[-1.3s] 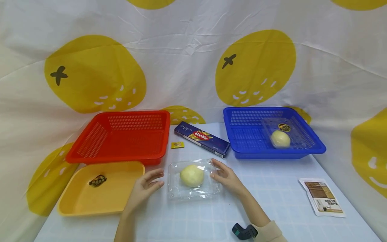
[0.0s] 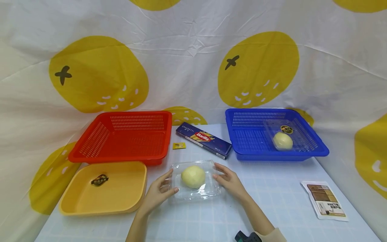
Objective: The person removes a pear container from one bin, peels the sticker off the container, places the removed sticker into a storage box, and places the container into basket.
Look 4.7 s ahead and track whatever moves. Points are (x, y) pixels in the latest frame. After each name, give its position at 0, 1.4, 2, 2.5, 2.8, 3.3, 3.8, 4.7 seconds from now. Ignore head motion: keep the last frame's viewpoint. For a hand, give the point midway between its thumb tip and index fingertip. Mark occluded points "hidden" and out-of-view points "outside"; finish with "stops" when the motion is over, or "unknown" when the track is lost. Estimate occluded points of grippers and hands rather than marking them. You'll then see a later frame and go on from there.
clear plastic container with pear: (195, 180) (194, 183) (196, 183) (196, 184) (195, 183) (189, 172) (177, 158) (148, 132)
left hand: (174, 181) (170, 183) (173, 190) (178, 190) (178, 189) (171, 178) (157, 165) (128, 139)
right hand: (214, 171) (217, 178) (217, 173) (212, 177) (210, 179) (205, 172) (194, 158) (161, 135)

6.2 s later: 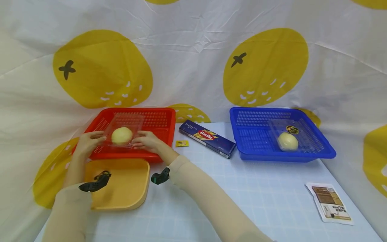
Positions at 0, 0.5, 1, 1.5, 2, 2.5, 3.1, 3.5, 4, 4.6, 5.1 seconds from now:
left hand: (103, 134) (99, 137) (98, 136) (101, 137) (101, 135) (105, 133) (131, 132) (157, 132) (184, 135) (209, 137) (226, 138)
right hand: (132, 136) (130, 137) (129, 140) (127, 144) (134, 135) (150, 131) (189, 137) (219, 137) (264, 130) (302, 130) (306, 130)

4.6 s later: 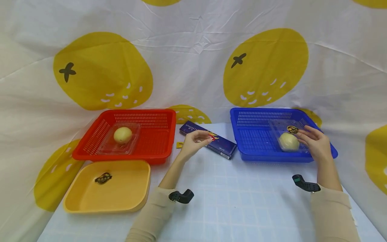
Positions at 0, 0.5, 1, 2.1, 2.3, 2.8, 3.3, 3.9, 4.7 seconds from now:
clear plastic container with pear: (288, 136) (288, 136) (284, 135) (261, 135) (261, 135) (262, 132) (265, 128) (263, 128) (255, 136)
black and gold sticker: (293, 129) (293, 129) (287, 130) (262, 129) (262, 129) (265, 125) (269, 120) (266, 119) (257, 126)
left hand: (209, 138) (227, 139) (242, 136) (263, 136) (262, 136) (262, 132) (260, 130) (253, 132) (240, 141)
right hand: (303, 130) (307, 130) (302, 135) (276, 137) (275, 136) (279, 132) (287, 127) (286, 126) (275, 135)

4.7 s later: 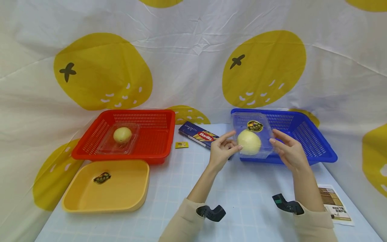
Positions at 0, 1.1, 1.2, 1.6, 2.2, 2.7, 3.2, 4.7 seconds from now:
clear plastic container with pear: (252, 135) (223, 149) (221, 151) (211, 158) (205, 165) (202, 169) (200, 173) (200, 175)
black and gold sticker: (255, 126) (226, 142) (223, 144) (214, 150) (207, 157) (203, 161) (202, 164) (203, 165)
left hand: (238, 141) (207, 156) (204, 158) (194, 164) (188, 172) (185, 176) (185, 180) (202, 160)
right hand: (273, 135) (242, 152) (239, 153) (228, 160) (221, 167) (217, 171) (215, 174) (215, 175)

